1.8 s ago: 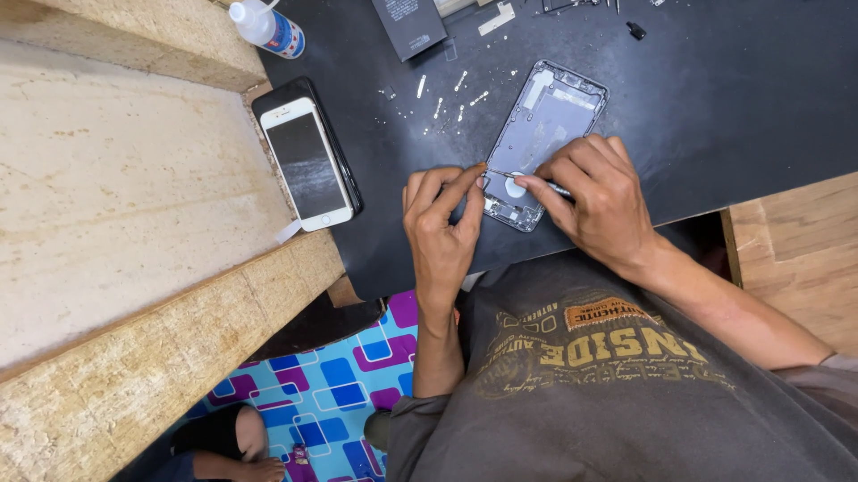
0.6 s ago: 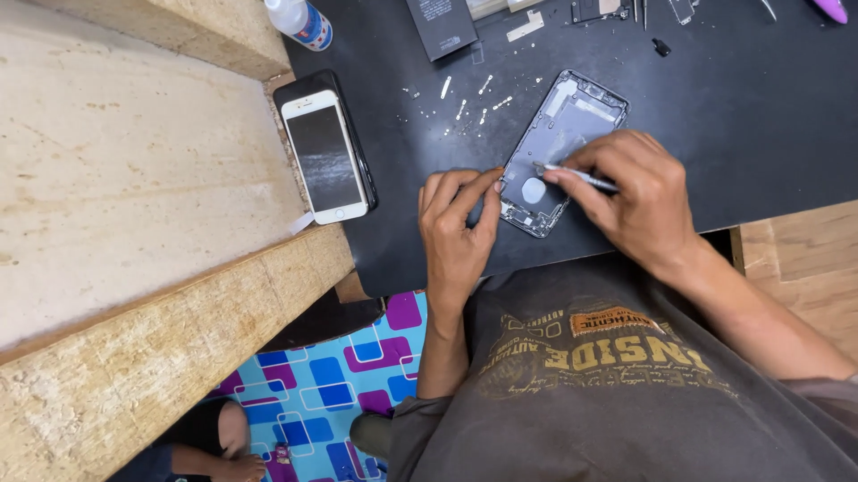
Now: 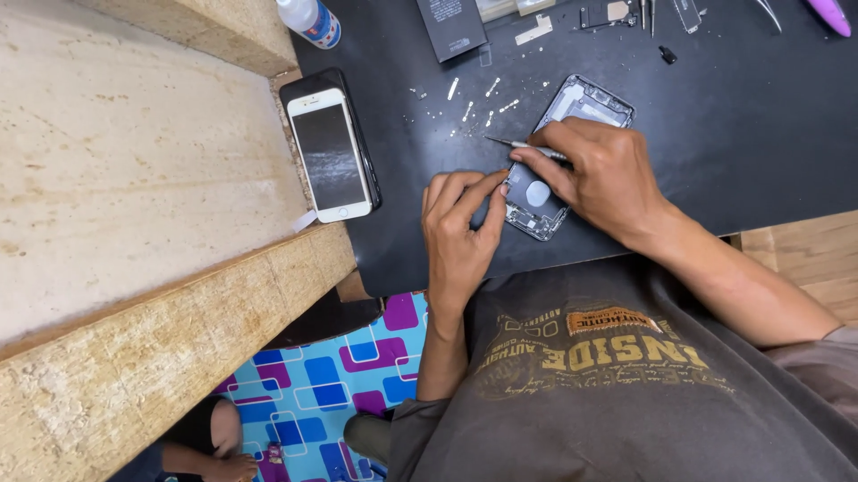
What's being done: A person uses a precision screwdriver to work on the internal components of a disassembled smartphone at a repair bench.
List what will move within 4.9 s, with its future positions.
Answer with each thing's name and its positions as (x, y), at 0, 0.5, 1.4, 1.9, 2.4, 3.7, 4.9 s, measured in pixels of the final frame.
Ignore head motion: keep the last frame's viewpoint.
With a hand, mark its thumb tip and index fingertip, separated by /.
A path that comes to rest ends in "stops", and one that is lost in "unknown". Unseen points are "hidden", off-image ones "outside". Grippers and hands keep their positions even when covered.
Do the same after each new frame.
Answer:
silver precision screwdriver: (531, 149) (564, 182) (561, 186) (561, 186) (561, 185) (567, 180) (559, 182)
right hand: (520, 151)/(535, 150) (549, 179)/(557, 180) (546, 184)/(554, 184) (546, 184)/(554, 184) (547, 184)/(555, 184) (554, 177)/(565, 175) (549, 183)/(563, 177)

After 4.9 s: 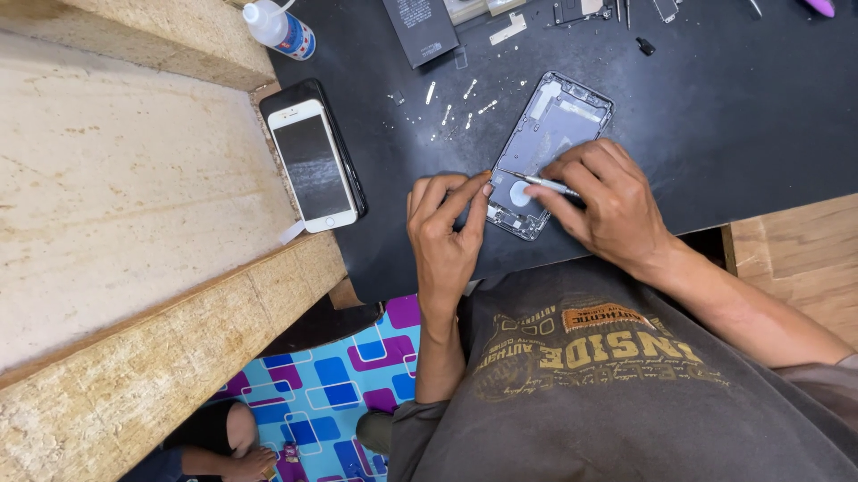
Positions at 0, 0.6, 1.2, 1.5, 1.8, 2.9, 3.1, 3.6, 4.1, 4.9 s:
open smartphone back housing: (548, 154) (548, 153) (550, 154) (546, 156) (547, 154) (550, 162) (552, 165) (551, 169) stops
silver precision screwdriver: (540, 182) (541, 183) (543, 182) (570, 168) (599, 127) (582, 188) (585, 193) (588, 199) (590, 202) (587, 208)
right hand: (530, 183)/(545, 177) (532, 182)/(549, 175) (532, 181)/(547, 179) (565, 171)/(569, 167) (604, 144)/(595, 143) (592, 184)/(578, 176) (594, 188)/(579, 182) (584, 190)/(572, 186) (582, 195)/(575, 192) (582, 201)/(574, 195)

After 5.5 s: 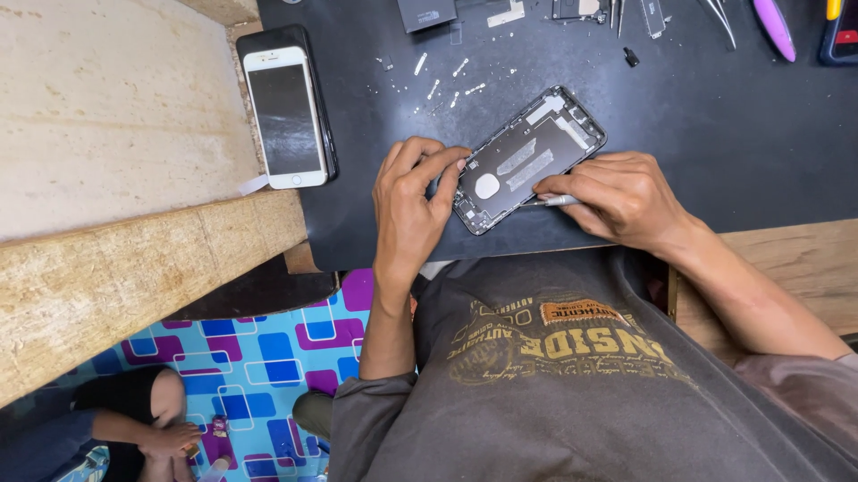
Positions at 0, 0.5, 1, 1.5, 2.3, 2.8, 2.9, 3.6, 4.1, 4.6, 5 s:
open smartphone back housing: (526, 159) (520, 160) (521, 168) (520, 169) (520, 169) (519, 172) (519, 171) (519, 172) (520, 172) (513, 169) (511, 171)
silver precision screwdriver: (554, 201) (555, 137) (469, 82) (451, 87) (478, 88) (459, 93) (458, 96) (461, 93) (472, 87) (510, 132) (504, 133)
right hand: (551, 193)/(542, 188) (542, 148)/(539, 138) (479, 91)/(478, 87) (470, 94)/(472, 87) (494, 97)/(488, 85) (471, 104)/(459, 87) (468, 105)/(459, 88) (474, 103)/(463, 89) (483, 97)/(478, 85) (524, 135)/(521, 125) (510, 137)/(512, 127)

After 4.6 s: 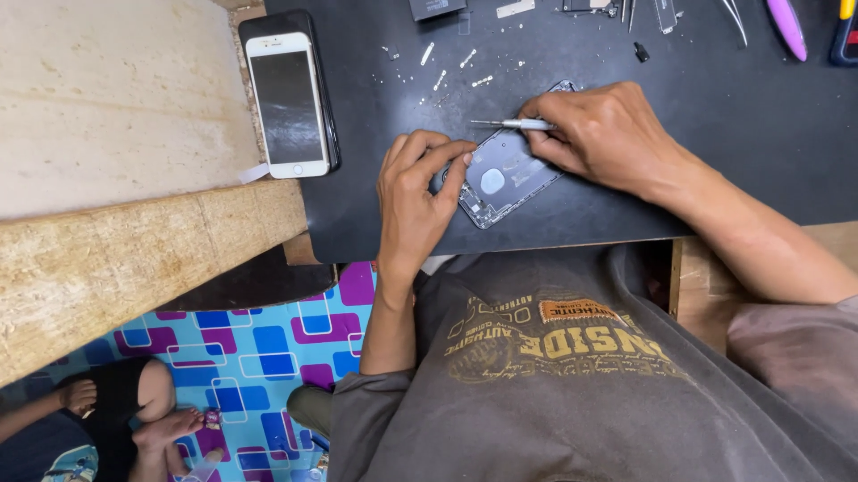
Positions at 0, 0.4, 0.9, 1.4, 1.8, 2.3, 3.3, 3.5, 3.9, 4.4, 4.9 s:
silver precision screwdriver: (517, 123) (512, 124) (510, 123) (557, 85) (529, 125) (510, 143) (509, 144) (510, 139) (499, 83) (479, 87) (477, 65)
left hand: (466, 152)/(474, 144) (469, 148)/(477, 141) (502, 133)/(496, 133) (501, 129)/(497, 137) (500, 135)/(495, 132) (483, 148)/(486, 129) (476, 152)/(482, 136) (473, 152)/(478, 136) (454, 144)/(452, 117) (451, 141)/(435, 105) (450, 140)/(438, 106)
right hand: (533, 126)/(530, 117) (518, 128)/(520, 117) (521, 127)/(521, 122) (551, 92)/(551, 92) (535, 126)/(526, 123) (524, 135)/(515, 132) (521, 143)/(519, 122) (524, 141)/(523, 122) (507, 102)/(499, 91) (492, 100)/(490, 85) (483, 83)/(480, 77)

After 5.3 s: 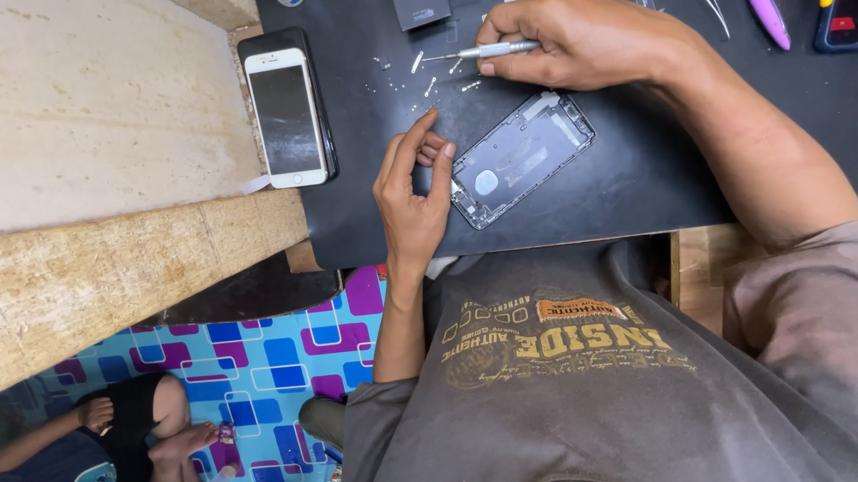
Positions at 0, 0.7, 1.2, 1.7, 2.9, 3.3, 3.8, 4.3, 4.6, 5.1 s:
silver precision screwdriver: (488, 51) (453, 80) (445, 84) (509, 54) (599, 102) (597, 95) (573, 102) (571, 101) (572, 102) (570, 112)
left hand: (446, 147)/(435, 115) (447, 147)/(436, 117) (442, 146)/(435, 118) (465, 160)/(461, 140) (508, 213)/(447, 140) (510, 213)/(449, 141) (508, 212)/(457, 147) (503, 208)/(455, 145) (496, 205)/(451, 143) (486, 209)/(436, 140)
right hand: (489, 73)/(491, 72) (464, 91)/(464, 76) (456, 90)/(458, 76) (511, 76)/(534, 72) (582, 117)/(606, 110) (579, 110)/(610, 110) (554, 111)/(594, 114) (562, 102)/(586, 113) (568, 100)/(585, 111) (571, 111)/(588, 124)

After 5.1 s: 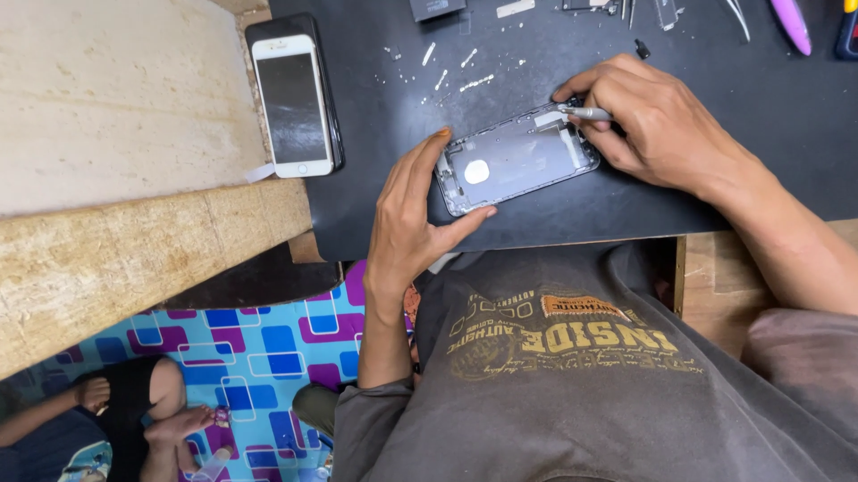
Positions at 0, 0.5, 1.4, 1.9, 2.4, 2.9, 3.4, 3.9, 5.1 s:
open smartphone back housing: (517, 158) (496, 181) (504, 184) (492, 189) (487, 191) (484, 192) (481, 192) stops
silver precision screwdriver: (585, 112) (581, 172) (573, 182) (531, 245) (548, 169) (514, 98) (482, 104) (483, 103) (514, 140)
left hand: (494, 208)/(446, 136) (465, 208)/(429, 154) (487, 211)/(437, 178) (478, 180)/(445, 139) (458, 152)/(451, 123) (456, 151)/(450, 142) (454, 152)/(451, 145) (455, 151)/(450, 145) (455, 149)/(441, 129)
right hand: (586, 111)/(603, 125) (576, 168)/(589, 174) (575, 196)/(597, 200) (538, 255)/(545, 257) (565, 186)/(563, 194) (502, 107)/(500, 96) (477, 106)/(476, 102) (476, 105)/(475, 101) (512, 127)/(508, 128)

